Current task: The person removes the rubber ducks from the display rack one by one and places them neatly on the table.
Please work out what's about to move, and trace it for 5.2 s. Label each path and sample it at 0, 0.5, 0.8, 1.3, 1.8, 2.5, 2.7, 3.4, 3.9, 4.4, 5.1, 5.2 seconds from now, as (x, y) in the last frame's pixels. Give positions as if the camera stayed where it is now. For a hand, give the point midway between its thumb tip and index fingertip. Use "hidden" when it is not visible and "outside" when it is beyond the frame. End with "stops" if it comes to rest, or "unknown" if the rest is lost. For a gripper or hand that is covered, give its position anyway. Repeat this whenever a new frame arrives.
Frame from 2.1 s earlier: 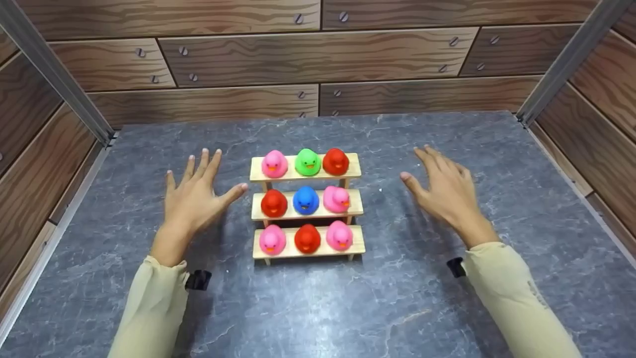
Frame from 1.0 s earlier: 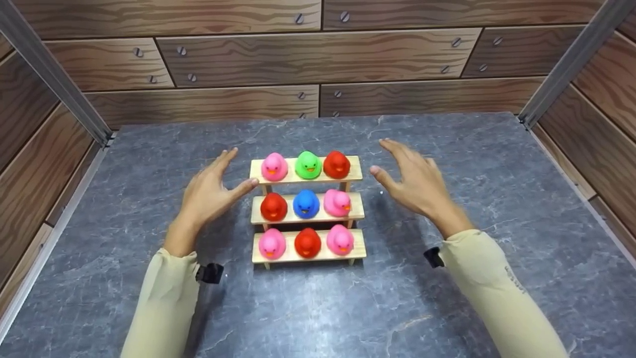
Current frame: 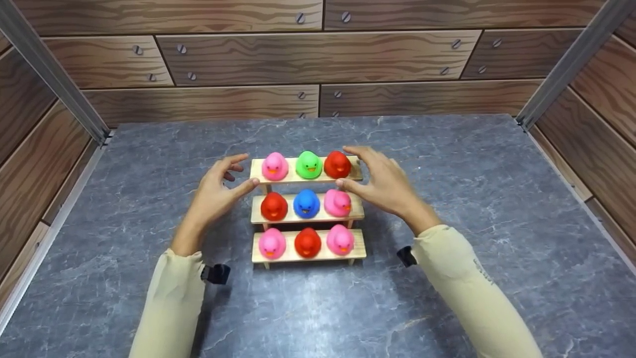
red rubber duck: (337, 165) (337, 165) (337, 165) (338, 164) (356, 163) (387, 168) (389, 172) (385, 184) (381, 193) (381, 196) stops
right hand: (349, 171) (350, 170) (349, 171) (349, 169) (368, 168) (398, 174) (400, 178) (398, 190) (395, 197) (393, 199) stops

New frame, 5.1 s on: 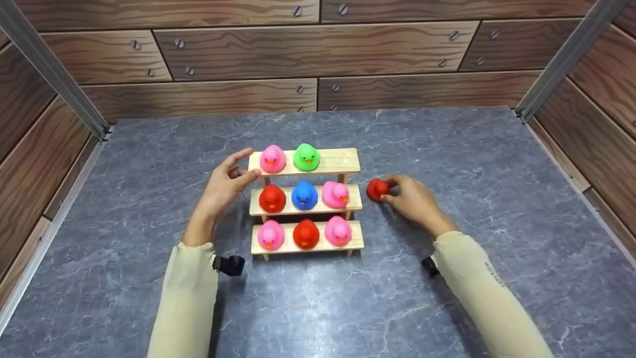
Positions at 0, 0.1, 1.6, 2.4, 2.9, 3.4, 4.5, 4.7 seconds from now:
right hand: (391, 194) (391, 194) (397, 168) (379, 157) (362, 156) (346, 155) (331, 153) (329, 153)

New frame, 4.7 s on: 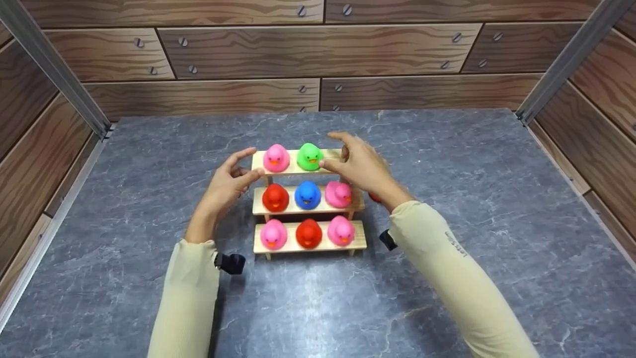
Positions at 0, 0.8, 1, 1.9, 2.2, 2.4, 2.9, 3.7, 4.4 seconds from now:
green rubber duck: (310, 157) (310, 157) (310, 157) (310, 158) (314, 156) (320, 154) (337, 151) (375, 147) (401, 160)
right hand: (332, 153) (328, 161) (326, 161) (316, 162) (320, 161) (326, 159) (344, 156) (381, 152) (407, 165)

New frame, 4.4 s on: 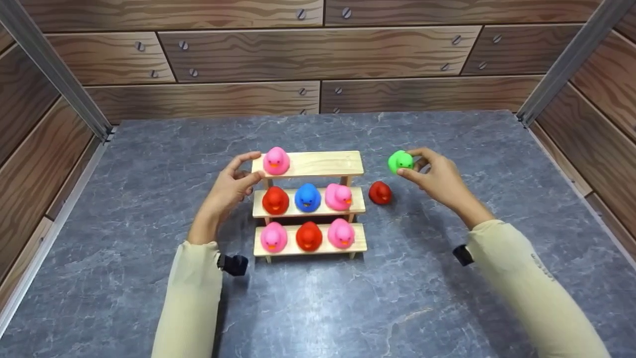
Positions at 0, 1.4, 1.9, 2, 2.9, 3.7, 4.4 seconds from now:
green rubber duck: (400, 162) (404, 187) (403, 189) (403, 190) stops
right hand: (407, 167) (412, 191) (412, 193) (411, 194) (412, 198) (417, 188) (416, 171)

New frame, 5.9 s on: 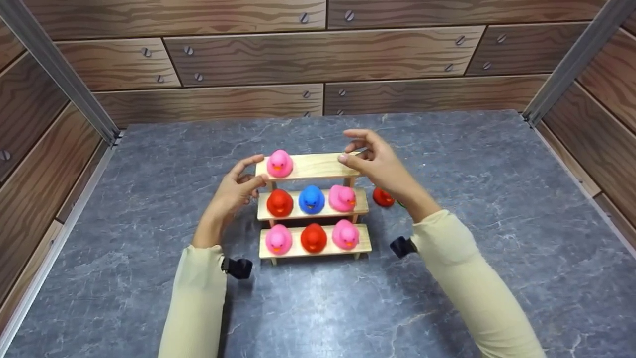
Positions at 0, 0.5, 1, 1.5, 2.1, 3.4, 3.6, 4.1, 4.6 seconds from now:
pink rubber duck: (279, 164) (279, 164) (279, 164) (279, 164) (279, 164) (281, 164) (283, 163) (294, 158) (298, 157)
right hand: (350, 152) (323, 153) (306, 158) (300, 160) (294, 164) (287, 169) (289, 168) (299, 164) (304, 164)

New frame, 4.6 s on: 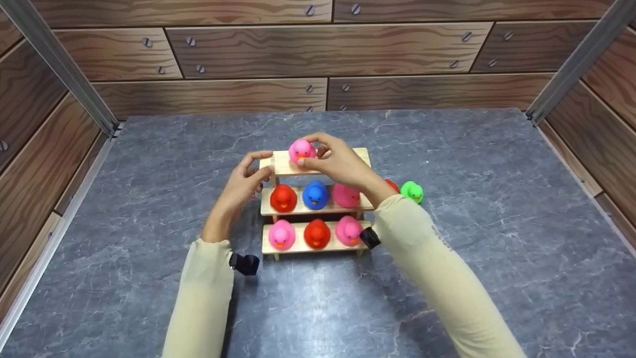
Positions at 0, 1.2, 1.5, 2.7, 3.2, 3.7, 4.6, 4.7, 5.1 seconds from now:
pink rubber duck: (302, 152) (367, 151) (382, 150) (405, 184) (400, 199) (395, 208) (393, 214) stops
right hand: (308, 160) (373, 160) (390, 159) (413, 192) (408, 206) (403, 215) (401, 220) stops

